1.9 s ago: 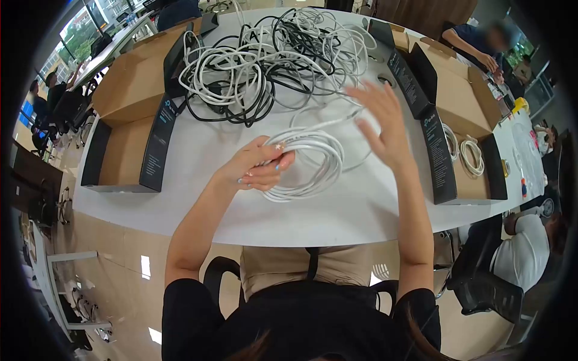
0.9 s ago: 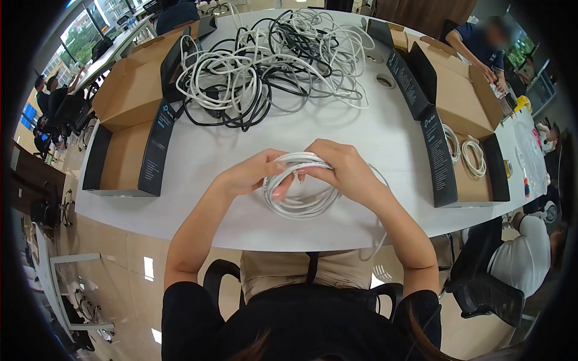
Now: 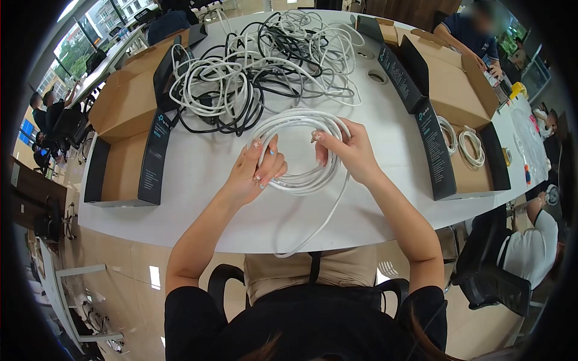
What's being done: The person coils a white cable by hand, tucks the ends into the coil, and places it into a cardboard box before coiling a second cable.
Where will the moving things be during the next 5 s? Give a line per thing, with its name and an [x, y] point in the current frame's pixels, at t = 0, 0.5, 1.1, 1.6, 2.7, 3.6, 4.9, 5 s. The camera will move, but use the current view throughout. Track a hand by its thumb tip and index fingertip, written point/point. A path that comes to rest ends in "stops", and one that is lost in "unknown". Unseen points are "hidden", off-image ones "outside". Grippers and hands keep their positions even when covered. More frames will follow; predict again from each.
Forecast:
coiled white cable: [297, 153] [308, 185] [307, 175] [314, 175] [309, 187] [299, 165] [296, 148] [303, 149]
left hand: [254, 138]/[277, 151] [264, 212]/[310, 164] [289, 165]/[302, 137] [290, 158]/[310, 142] [255, 132]/[298, 159] [265, 136]/[272, 163] [269, 140]/[278, 155] [278, 146]/[286, 158]
right hand: [317, 137]/[314, 138] [316, 156]/[310, 161] [314, 141]/[312, 132] [327, 124]/[322, 123] [309, 160]/[319, 155] [324, 125]/[308, 116] [324, 128]/[312, 122] [326, 125]/[315, 119]

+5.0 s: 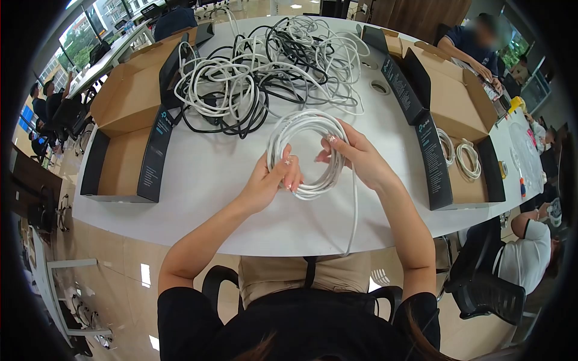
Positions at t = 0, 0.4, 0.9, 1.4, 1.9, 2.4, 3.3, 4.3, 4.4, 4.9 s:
coiled white cable: [308, 155] [308, 170] [311, 191] [308, 184] [300, 189] [293, 186] [306, 178] [277, 133] [275, 133] [262, 128]
left hand: [285, 150]/[291, 163] [263, 151]/[302, 172] [292, 168]/[306, 180] [287, 151]/[310, 171] [283, 157]/[297, 179] [250, 138]/[270, 167] [288, 178]/[306, 159] [234, 119]/[249, 124] [232, 120]/[248, 124] [228, 120]/[238, 130]
right hand: [332, 132]/[320, 127] [324, 142]/[313, 141] [315, 164]/[300, 151] [314, 154]/[305, 149] [319, 175]/[299, 154] [327, 230]/[285, 178] [324, 139]/[317, 147] [332, 129]/[321, 125] [328, 132]/[321, 119] [302, 165]/[301, 128]

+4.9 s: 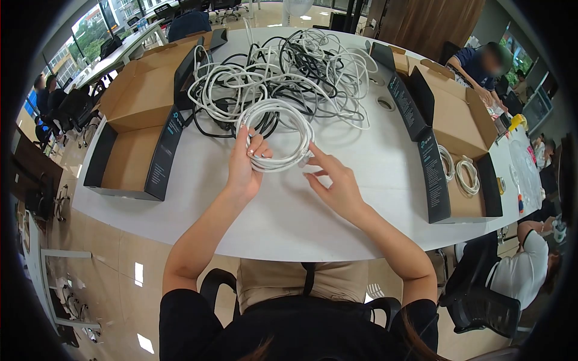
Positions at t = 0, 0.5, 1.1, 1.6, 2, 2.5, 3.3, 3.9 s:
coiled white cable: [275, 135] [284, 139] [271, 135] [289, 153] [288, 153] [307, 159] [318, 169] [313, 170]
left hand: [243, 125]/[252, 136] [251, 128]/[258, 138] [238, 127]/[245, 135] [263, 141]/[268, 154] [260, 143]/[268, 154] [288, 157]/[293, 160] [298, 179]/[301, 171] [293, 173]/[296, 168]
right hand: [311, 173]/[312, 139] [321, 165]/[325, 159] [323, 168]/[325, 163] [307, 190]/[308, 183] [301, 185]/[307, 176] [316, 157]/[325, 137] [335, 168]/[343, 129] [331, 162]/[330, 144]

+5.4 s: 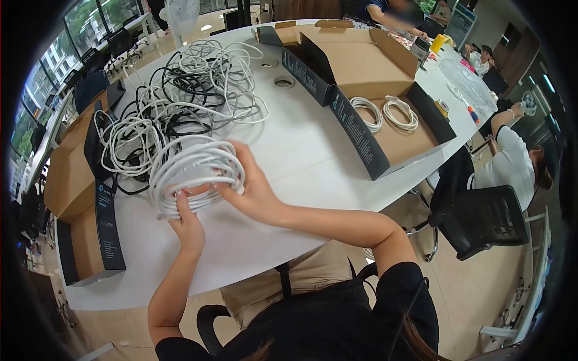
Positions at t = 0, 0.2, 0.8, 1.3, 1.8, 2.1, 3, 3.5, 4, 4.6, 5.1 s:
coiled white cable: [197, 175] [211, 176] [216, 195] [369, 137] [393, 133] [393, 133] [390, 146] [387, 144] stops
left hand: [175, 195]/[183, 188] [191, 186]/[199, 188] [204, 189]/[212, 197] [246, 212]/[243, 184] [236, 202]/[235, 183] [237, 203]/[237, 182] [240, 205]/[238, 182] [243, 207]/[240, 184] [246, 210]/[245, 188] [247, 210]/[250, 192] [246, 212]/[252, 199]
right hand: [215, 186]/[219, 147] [218, 182]/[220, 133] [213, 194]/[227, 180] [403, 128]/[398, 129] [396, 120]/[402, 133] [387, 119]/[389, 113] [390, 161]/[370, 128] [390, 150]/[367, 116] [383, 165]/[373, 116] [386, 161]/[369, 122] [398, 158]/[386, 113]

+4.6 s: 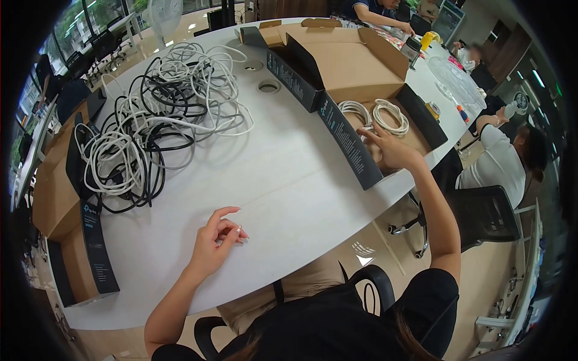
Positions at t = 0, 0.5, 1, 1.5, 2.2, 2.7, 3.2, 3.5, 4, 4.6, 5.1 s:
left hand: [236, 231]/[238, 212] [235, 233]/[240, 219] [235, 234]/[242, 222] [236, 234]/[242, 222] [236, 234]/[242, 224] [236, 234]/[242, 224] [235, 234]/[242, 225] [237, 234]/[243, 225] [236, 237]/[243, 230] [238, 236]/[244, 230] [183, 210]/[178, 198]
right hand: [377, 170]/[360, 130] [390, 168]/[378, 121] [387, 167]/[376, 125] [384, 167]/[376, 127] [381, 175]/[367, 129] [384, 174]/[360, 124] [375, 172]/[358, 125] [378, 171]/[360, 126] [386, 167]/[375, 118] [391, 135]/[391, 104] [206, 161]/[192, 136]

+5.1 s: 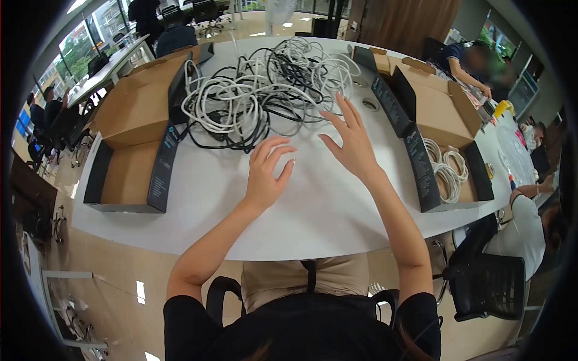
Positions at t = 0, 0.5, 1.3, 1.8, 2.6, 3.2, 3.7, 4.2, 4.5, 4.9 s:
loose white cable: [323, 97] [323, 97] [340, 111] [322, 119] [321, 118] [321, 118] [350, 110] [381, 109] [381, 108] [358, 107]
tangle of black and white cables: [269, 93] [269, 93] [269, 93] [269, 93] [269, 93] [269, 93] [266, 94] [266, 105] [264, 106] [266, 97]
left hand: [291, 163]/[293, 150] [278, 153]/[273, 134] [281, 155]/[268, 131] [281, 156]/[268, 132] [281, 156]/[268, 132] [282, 156]/[268, 132] [266, 153]/[273, 136] outside [311, 180]/[318, 160] [284, 154]/[284, 142]
right hand: [327, 133]/[328, 110] [302, 121]/[316, 92] [376, 112]/[366, 112] [351, 123]/[352, 136] [351, 124]/[351, 136] [350, 124]/[350, 135] [382, 114]/[384, 128] [431, 115]/[427, 132] [427, 116]/[424, 133] [398, 111]/[394, 122]

